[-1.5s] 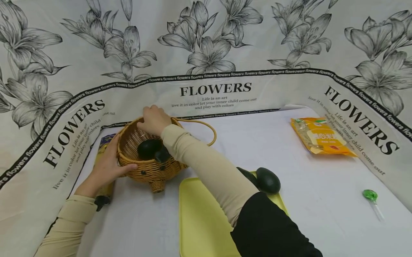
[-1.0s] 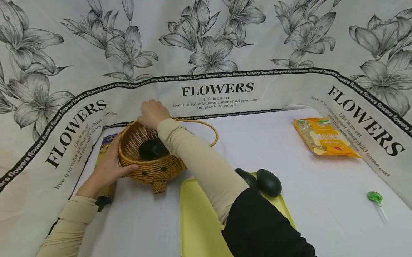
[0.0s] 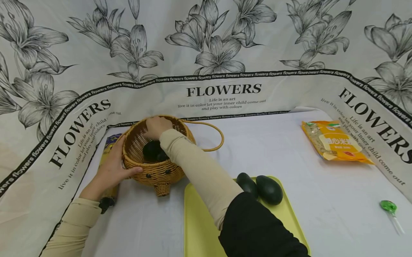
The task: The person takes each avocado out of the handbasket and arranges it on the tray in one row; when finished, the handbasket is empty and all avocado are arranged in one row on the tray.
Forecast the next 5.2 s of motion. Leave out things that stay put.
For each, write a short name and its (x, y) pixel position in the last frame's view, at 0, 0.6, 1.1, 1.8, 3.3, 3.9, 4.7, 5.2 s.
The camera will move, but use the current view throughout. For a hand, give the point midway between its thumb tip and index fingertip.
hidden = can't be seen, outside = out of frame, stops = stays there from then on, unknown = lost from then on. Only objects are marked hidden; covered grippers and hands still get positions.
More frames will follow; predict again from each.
dark green avocado: (152, 151) (152, 151) (149, 156) (152, 154) (144, 131) (149, 116) (162, 98) (179, 104)
right hand: (154, 134) (158, 148) (154, 153) (156, 150) (148, 132) (154, 118) (167, 103) (184, 108)

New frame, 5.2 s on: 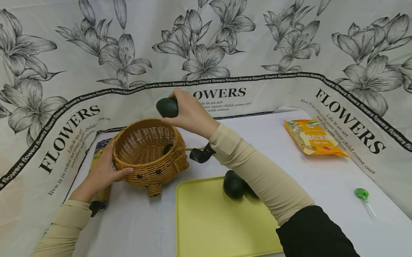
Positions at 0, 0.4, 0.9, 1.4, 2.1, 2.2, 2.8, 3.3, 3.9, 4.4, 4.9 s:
dark green avocado: (168, 107) (181, 115) (191, 139) (200, 174) (206, 184) (206, 184) (210, 183) (215, 181) (215, 181) (213, 182) (209, 186)
right hand: (172, 111) (185, 118) (195, 142) (203, 174) (210, 185) (210, 185) (212, 180) (216, 178) (215, 179) (213, 179) (210, 181)

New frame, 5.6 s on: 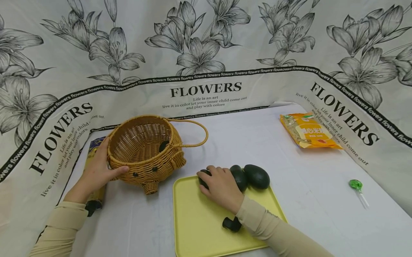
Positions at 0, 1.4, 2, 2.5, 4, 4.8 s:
right hand: (205, 178) (205, 180) (218, 152) (213, 136) (151, 121) (135, 121)

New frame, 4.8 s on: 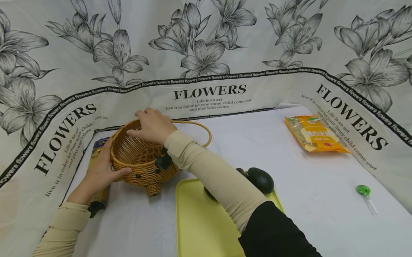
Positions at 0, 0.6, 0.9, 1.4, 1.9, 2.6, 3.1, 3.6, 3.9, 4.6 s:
dark green avocado: hidden hidden hidden hidden hidden hidden (146, 144) (139, 133) (140, 127) (153, 120)
right hand: (139, 123) (142, 120) (140, 127) (144, 141) (166, 146) (166, 148) (153, 144) (143, 133) (145, 128) (157, 121)

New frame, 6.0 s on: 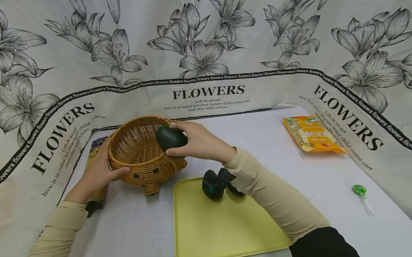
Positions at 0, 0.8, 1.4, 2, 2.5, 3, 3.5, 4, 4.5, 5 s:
dark green avocado: (171, 139) (179, 155) (184, 161) (185, 168) (185, 176) (186, 181) (186, 183) (186, 185) (188, 185) (194, 184)
right hand: (174, 139) (181, 156) (185, 160) (185, 166) (185, 175) (188, 181) (187, 183) (188, 184) (191, 183) (195, 181)

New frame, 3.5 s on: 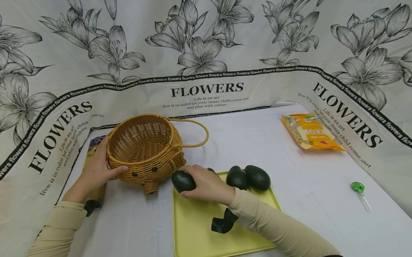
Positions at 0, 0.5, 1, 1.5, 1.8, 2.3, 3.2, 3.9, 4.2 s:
dark green avocado: (184, 182) (184, 183) (187, 184) (193, 182) (194, 182) (194, 183) (197, 185) stops
right hand: (185, 181) (187, 182) (189, 181) (194, 179) (195, 177) (191, 179) (192, 177) (201, 154) (197, 144)

